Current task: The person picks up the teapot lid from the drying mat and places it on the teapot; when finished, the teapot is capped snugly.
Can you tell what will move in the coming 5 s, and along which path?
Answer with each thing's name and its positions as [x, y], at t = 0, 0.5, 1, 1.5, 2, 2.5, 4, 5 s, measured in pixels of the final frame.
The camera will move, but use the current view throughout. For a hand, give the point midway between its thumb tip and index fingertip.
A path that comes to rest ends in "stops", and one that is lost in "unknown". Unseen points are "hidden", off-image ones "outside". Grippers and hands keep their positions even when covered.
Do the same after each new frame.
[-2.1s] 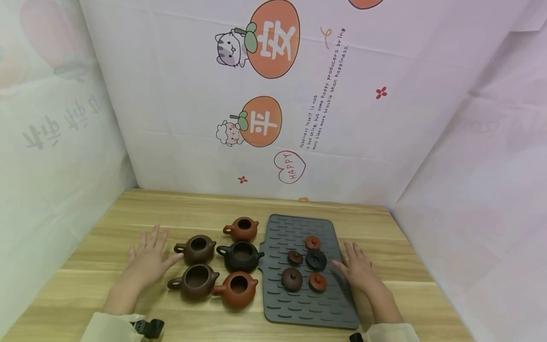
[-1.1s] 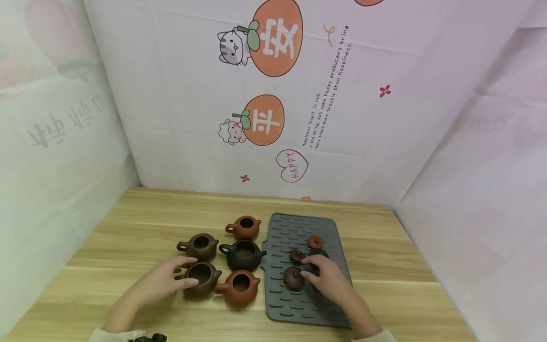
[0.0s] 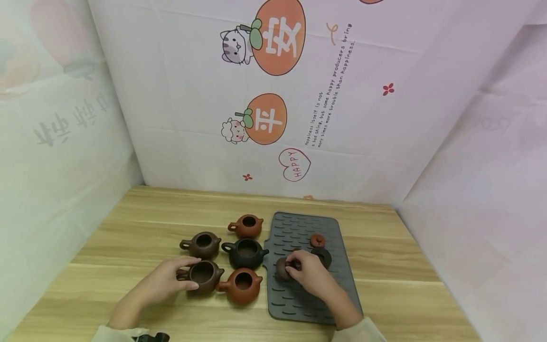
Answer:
large brown teapot lid: [285, 269] [254, 263] [222, 272] [201, 274] [200, 272] [200, 272] hidden [202, 269]
left hand: [206, 272] [205, 272] [205, 271] [205, 272] [205, 272] [205, 271] [237, 270] [245, 283]
right hand: [291, 267] [260, 261] [226, 269] [206, 271] [204, 269] [205, 269] [284, 259] [327, 271]

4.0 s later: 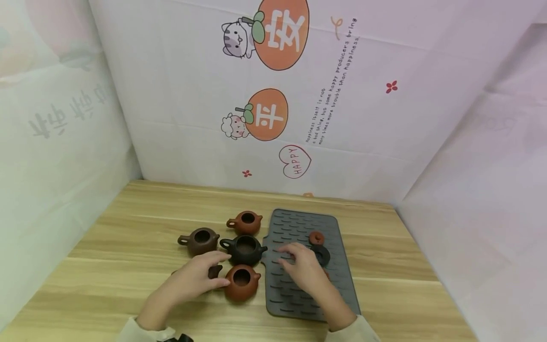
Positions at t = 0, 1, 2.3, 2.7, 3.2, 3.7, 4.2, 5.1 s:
larger red clay teapot lid: hidden [320, 277] [289, 269] [258, 269] [242, 276] stops
left hand: [236, 268] [243, 281] [242, 281] [242, 281] [242, 280] [242, 280] [242, 281] [229, 257]
right hand: [283, 258] [326, 270] [292, 269] [263, 270] [247, 276] [244, 276] [244, 277] [274, 259]

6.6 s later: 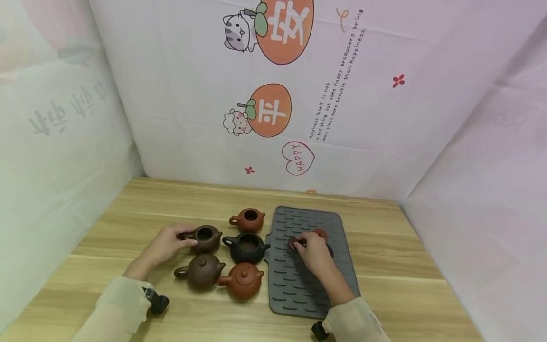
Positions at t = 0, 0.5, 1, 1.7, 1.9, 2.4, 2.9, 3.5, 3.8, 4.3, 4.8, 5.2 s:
small brown teapot lid: [295, 243] [261, 227] [225, 222] [203, 232] stops
black teapot lid: [322, 253] [322, 253] [322, 253] [322, 253] [322, 253] [322, 253] [322, 253] [321, 253] [321, 253] [321, 252] [316, 246] [289, 239]
left hand: [202, 235] [202, 235] [202, 235] [202, 235] [202, 234] [202, 235] [213, 227] [243, 236] [247, 238] stops
right hand: [299, 243] [266, 226] [229, 222] [209, 231] [208, 232] [211, 231] [256, 235] [312, 243] [326, 249] [330, 252] [323, 246] [296, 239]

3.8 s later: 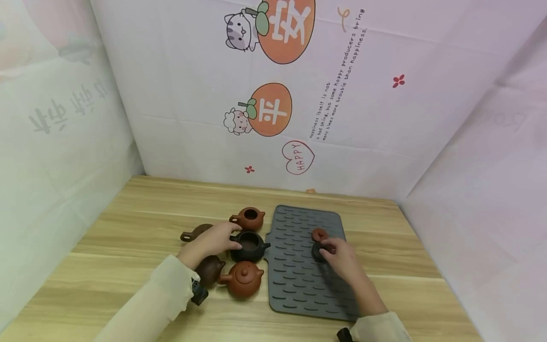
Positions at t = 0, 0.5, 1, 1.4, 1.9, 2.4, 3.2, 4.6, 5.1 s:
black teapot lid: [321, 252] [321, 251] [316, 245] [290, 238] [257, 238] [248, 242] stops
small red clay teapot lid: [319, 235] [319, 235] [319, 235] [319, 235] [319, 235] [319, 235] [319, 235] [318, 235] [306, 227]
left hand: [248, 238] [249, 240] [249, 241] [249, 241] [249, 241] [248, 241] [248, 224] [251, 215] [251, 215]
right hand: [326, 248] [330, 252] [323, 245] [296, 238] [262, 237] [255, 240] [285, 235] [325, 234] [311, 225]

